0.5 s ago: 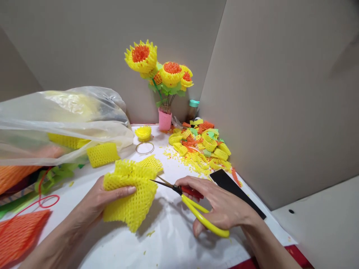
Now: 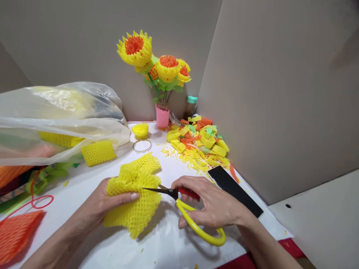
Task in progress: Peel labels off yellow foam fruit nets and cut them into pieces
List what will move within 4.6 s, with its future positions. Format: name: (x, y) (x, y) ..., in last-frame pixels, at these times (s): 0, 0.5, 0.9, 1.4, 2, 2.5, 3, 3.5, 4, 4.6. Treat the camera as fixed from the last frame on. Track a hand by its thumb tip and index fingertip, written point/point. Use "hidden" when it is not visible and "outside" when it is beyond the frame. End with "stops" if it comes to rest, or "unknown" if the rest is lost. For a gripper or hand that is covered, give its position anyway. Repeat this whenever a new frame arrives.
folded yellow foam net: (134, 202) (132, 201) (132, 203) (137, 211) (137, 213) (140, 215) (142, 222) (141, 221) (142, 223) (143, 226)
scissors with red and yellow handles: (184, 203) (184, 203) (184, 203) (180, 206) (179, 204) (176, 206) (176, 208) stops
left hand: (142, 195)/(145, 184) (143, 194)/(145, 183) (143, 195)/(144, 186) (148, 200)/(151, 190) (148, 201)/(154, 190) (152, 204)/(157, 191) (154, 210)/(160, 197) (155, 209)/(160, 197) (156, 211)/(160, 196) (156, 213)/(161, 199)
right hand: (174, 225)/(170, 195) (178, 210)/(171, 199) (179, 205)/(172, 201) (166, 223)/(168, 200) (171, 207)/(167, 204) (165, 218)/(166, 204) (174, 208)/(169, 210) (174, 211)/(168, 210) (172, 215)/(172, 212) (173, 213)/(165, 212)

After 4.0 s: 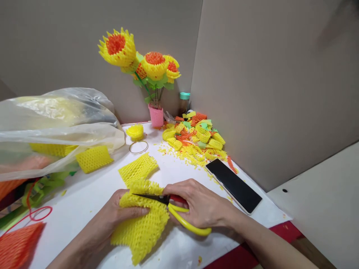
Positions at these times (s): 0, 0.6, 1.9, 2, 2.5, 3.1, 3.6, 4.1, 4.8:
folded yellow foam net: (141, 223) (143, 227) (132, 211) (137, 211) (136, 212) (140, 213) (144, 179) (146, 183) (138, 208)
scissors with red and yellow handles: (173, 206) (172, 208) (179, 173) (186, 188) stops
small yellow foam offcut strip: (146, 188) (147, 188) hidden hidden hidden hidden (142, 216) (142, 216) hidden
left hand: (154, 210)/(159, 196) (155, 213)/(159, 198) (138, 198)/(142, 183) (141, 197)/(144, 183) (132, 182)/(138, 178) (127, 200)/(135, 190) (126, 177)/(134, 164) (142, 199)/(135, 163) (139, 188)/(142, 177)
right hand: (172, 212)/(172, 210) (173, 211)/(165, 210) (177, 174)/(173, 166) (167, 185)/(163, 165) (152, 201)/(148, 187) (157, 218)/(150, 209) (153, 160)/(154, 156) (155, 164)/(152, 161) (140, 189)/(138, 177)

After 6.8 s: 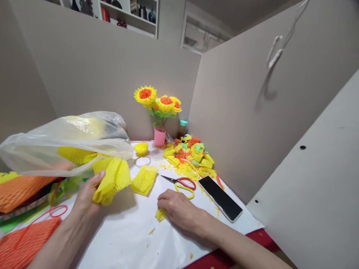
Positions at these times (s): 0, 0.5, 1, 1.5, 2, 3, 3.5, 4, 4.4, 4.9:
folded yellow foam net: hidden hidden (127, 190) (142, 197) hidden hidden (142, 182) stops
yellow foam net sleeve: (144, 180) (144, 180) (162, 175) (176, 185) (163, 176) (153, 182) (166, 173) (185, 183) (172, 183) (171, 182)
right hand: (161, 205)/(161, 204) (155, 189)/(146, 184) (171, 163)/(172, 162) (170, 172)/(175, 175) (173, 175)/(173, 169) (159, 206)/(166, 198) (176, 184)/(178, 181) (184, 190)/(182, 186) (172, 189)/(176, 186) (174, 183)/(174, 174)

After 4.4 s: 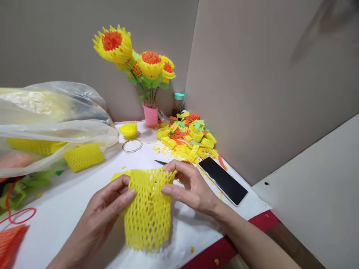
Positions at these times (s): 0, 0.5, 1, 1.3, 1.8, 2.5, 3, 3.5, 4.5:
yellow foam net sleeve: (149, 208) (145, 207) (147, 195) (149, 191) (136, 181) (135, 202) (140, 206) (143, 213) (148, 205)
left hand: (136, 187)/(138, 183) (138, 187)/(129, 183) (140, 186)/(141, 178) (145, 190)/(148, 186) (140, 188)/(145, 176) (137, 188)/(131, 166) (137, 182)/(136, 174) unknown
right hand: (162, 189)/(168, 181) (164, 181)/(165, 165) (151, 190)/(156, 156) (159, 178)/(158, 154) (149, 197)/(151, 165) (169, 179)/(158, 167) (159, 189)/(158, 182) (164, 189)/(154, 173) (150, 192)/(166, 173)

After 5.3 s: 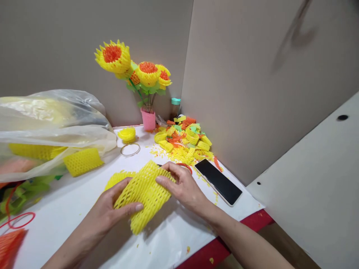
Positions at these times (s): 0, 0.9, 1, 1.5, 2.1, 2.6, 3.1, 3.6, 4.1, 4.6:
yellow foam net sleeve: (144, 196) (129, 152) (127, 145) (125, 135) (131, 138) (159, 151) (152, 163) (153, 175) (151, 176) (141, 172)
scissors with red and yellow handles: (179, 168) (175, 170) (173, 170) (170, 155) (173, 165) (199, 150) (192, 158) (189, 162) (187, 162) (182, 165)
left hand: (147, 208)/(142, 179) (129, 160)/(124, 155) (126, 149)/(124, 146) (126, 134)/(125, 130) (137, 144)/(137, 133) (165, 156)/(160, 145) (158, 158)/(150, 135) (164, 167)/(157, 152) (159, 168)/(152, 149) (155, 160)/(149, 151)
right hand: (154, 179)/(159, 179) (176, 174)/(175, 173) (175, 175)/(175, 173) (170, 165)/(169, 154) (159, 186)/(160, 157) (173, 155)/(182, 141) (169, 166)/(173, 147) (167, 173)/(169, 150) (167, 172)/(169, 151) (164, 179)/(165, 159)

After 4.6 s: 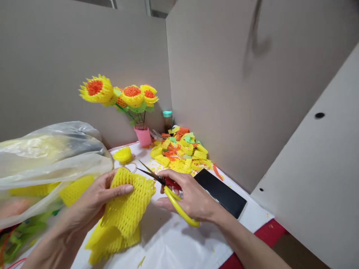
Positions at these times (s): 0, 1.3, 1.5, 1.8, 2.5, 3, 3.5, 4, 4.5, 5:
yellow foam net sleeve: (128, 202) (116, 200) (116, 201) (116, 201) (117, 204) (120, 204) (119, 205) (121, 205) (125, 208) (123, 207)
scissors with red and yellow handles: (168, 189) (168, 198) stops
left hand: (140, 187)/(137, 175) (128, 187)/(130, 181) (129, 186)/(129, 184) (130, 186)/(129, 186) (133, 187)/(133, 185) (134, 188)/(133, 188) (135, 190)/(131, 190) (136, 190)/(134, 190) (140, 194)/(140, 191) (139, 189)/(143, 184)
right hand: (152, 206)/(154, 182) (153, 211)/(156, 203) (155, 208)/(158, 204) (153, 206)/(161, 207) (152, 217)/(162, 205) (150, 213)/(161, 204) (152, 208)/(166, 208) (151, 212)/(164, 203) (150, 212)/(164, 204) (152, 205)/(172, 203)

